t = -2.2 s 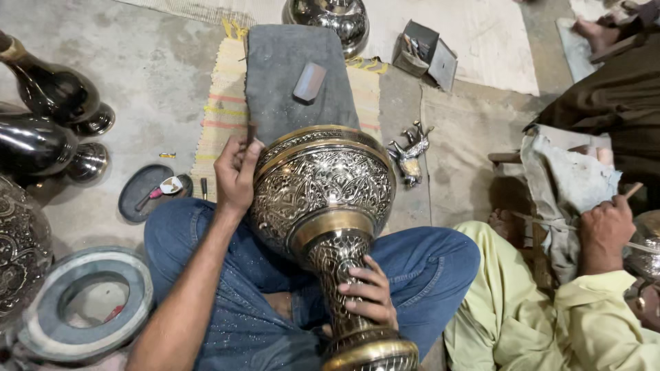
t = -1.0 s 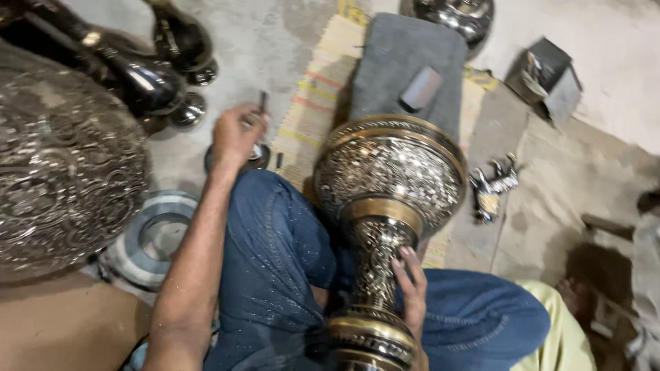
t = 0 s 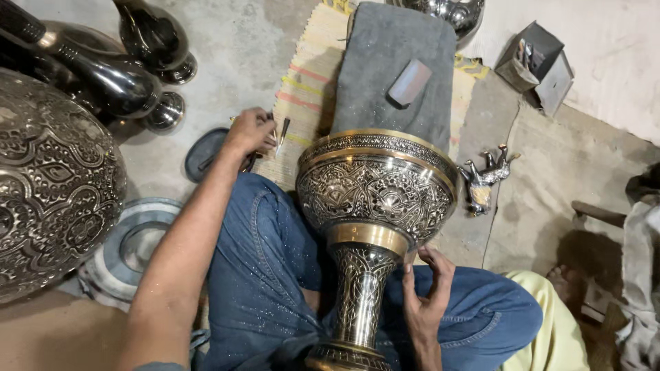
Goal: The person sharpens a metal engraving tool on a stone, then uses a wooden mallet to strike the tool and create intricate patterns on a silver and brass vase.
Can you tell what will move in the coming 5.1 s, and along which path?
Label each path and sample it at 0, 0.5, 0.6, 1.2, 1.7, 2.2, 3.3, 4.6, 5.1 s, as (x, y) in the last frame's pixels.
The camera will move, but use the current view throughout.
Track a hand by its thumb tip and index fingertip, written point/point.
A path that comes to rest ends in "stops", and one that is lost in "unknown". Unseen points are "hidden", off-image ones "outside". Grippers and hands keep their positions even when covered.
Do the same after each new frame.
thin dark engraving tool: (272, 126) (272, 128) (271, 127) (267, 99) (393, 52) (425, 53) (439, 73) (458, 55) (434, 68)
gray sharpening stone: (409, 82) (409, 82) (409, 82) (409, 82) (370, 93) (372, 97) (376, 92) (371, 96) (364, 94)
left hand: (273, 129)/(271, 130) (276, 131)/(273, 130) (277, 133)/(273, 129) (285, 103)/(277, 100) (350, 88)/(356, 75) (360, 94)/(362, 87) (356, 103)/(361, 94) (372, 83)/(371, 80) (362, 92)/(361, 87)
right hand: (409, 271)/(429, 253) (455, 226)/(484, 209) (457, 202)/(473, 187) (455, 170)/(460, 161) (359, 121)/(388, 70) (360, 127)/(387, 70) (361, 124)/(386, 69) (371, 107)/(433, 55) (379, 102)/(427, 58)

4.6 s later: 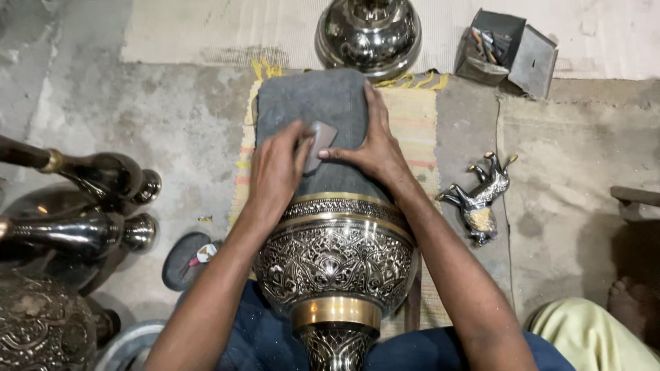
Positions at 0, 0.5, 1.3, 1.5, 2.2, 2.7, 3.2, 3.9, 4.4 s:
thin dark engraving tool: (303, 134) (289, 153) (305, 129) (291, 162) (298, 166) (305, 144) (302, 151) (306, 141) (292, 163)
left hand: (304, 141)/(304, 137) (300, 152)/(298, 146) (300, 150)/(298, 146) (294, 159)/(300, 148) (304, 160)/(307, 148) stops
right hand: (322, 157)/(369, 77) (331, 147)/(369, 79) (329, 147)/(362, 79) (325, 148)/(346, 89) (315, 173)/(325, 115) stops

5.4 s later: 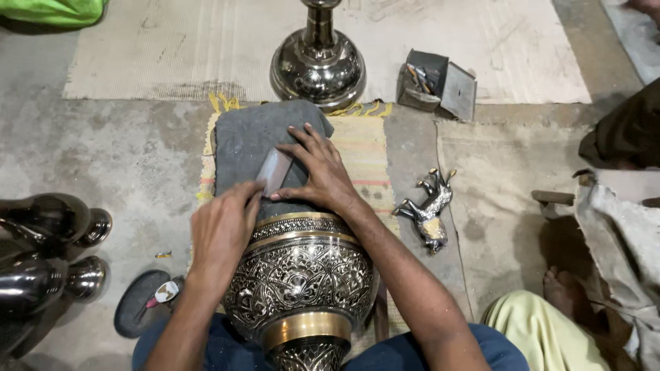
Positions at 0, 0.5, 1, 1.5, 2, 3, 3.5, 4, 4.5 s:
thin dark engraving tool: (254, 191) (255, 183) (258, 187) (251, 195) (265, 173) (251, 183) (258, 176) (250, 196) (260, 183)

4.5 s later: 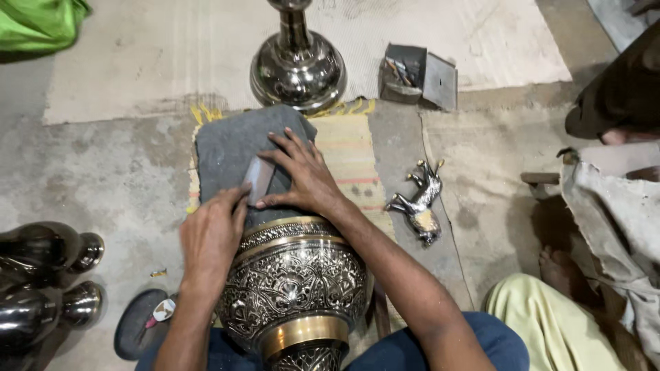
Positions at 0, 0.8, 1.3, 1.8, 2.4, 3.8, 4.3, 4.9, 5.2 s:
thin dark engraving tool: (242, 193) (245, 186) (242, 192) (235, 207) (240, 196) (240, 186) (234, 207) (240, 168) (238, 171)
gray sharpening stone: (259, 180) (258, 180) (257, 179) (253, 181) (256, 181) (254, 178) (251, 178) (241, 189) (241, 189)
left hand: (242, 207)/(243, 190) (245, 202)/(245, 185) (243, 201)/(244, 184) (240, 210)/(240, 192) (241, 202)/(242, 187) (241, 198)/(241, 184) (238, 202)/(239, 187) (231, 174)/(242, 167) (235, 180)/(246, 175)
right hand: (261, 212)/(262, 154) (259, 210)/(262, 154) (260, 209)/(261, 153) (260, 210)/(261, 153) (260, 210)/(261, 153) (258, 209)/(259, 150) (258, 208)/(259, 150) (255, 166)/(248, 145) (249, 171)/(244, 164)

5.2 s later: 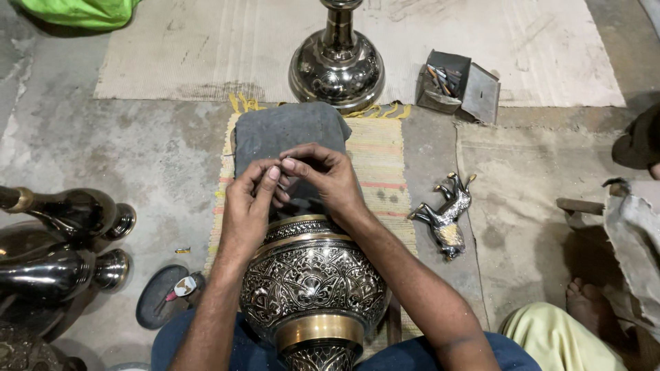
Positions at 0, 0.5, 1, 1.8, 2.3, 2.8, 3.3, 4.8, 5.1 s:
thin dark engraving tool: (279, 165) (287, 166) (280, 167) (277, 166) (268, 186) (272, 184) (268, 194) (273, 187) (275, 184)
left hand: (276, 173)/(286, 169) (280, 175)/(289, 170) (273, 172)/(284, 168) (277, 175)/(273, 164) (266, 191)/(267, 181) (270, 193)/(274, 181) (269, 201)/(272, 185) (270, 193)/(271, 183) (269, 194)/(271, 185)
right hand: (291, 165)/(286, 158) (300, 153)/(289, 159) (291, 165)/(286, 159) (290, 166)/(284, 159) (294, 159)/(290, 156) (288, 209)/(297, 145) stops

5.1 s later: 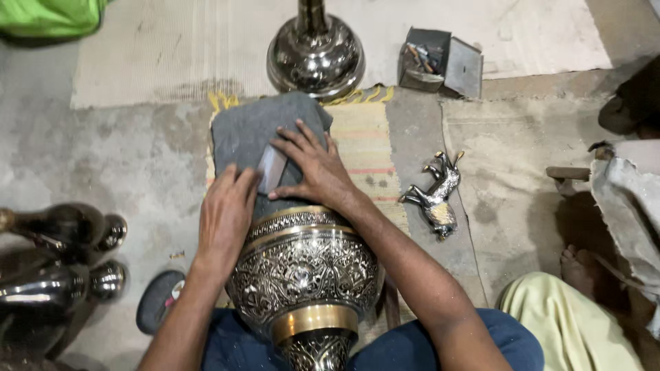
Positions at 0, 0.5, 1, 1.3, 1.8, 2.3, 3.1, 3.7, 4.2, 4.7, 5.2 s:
thin dark engraving tool: (255, 176) (248, 190) (254, 167) (248, 175) (256, 169) (247, 192) (247, 188) (255, 168) (249, 184) (251, 177) (261, 163)

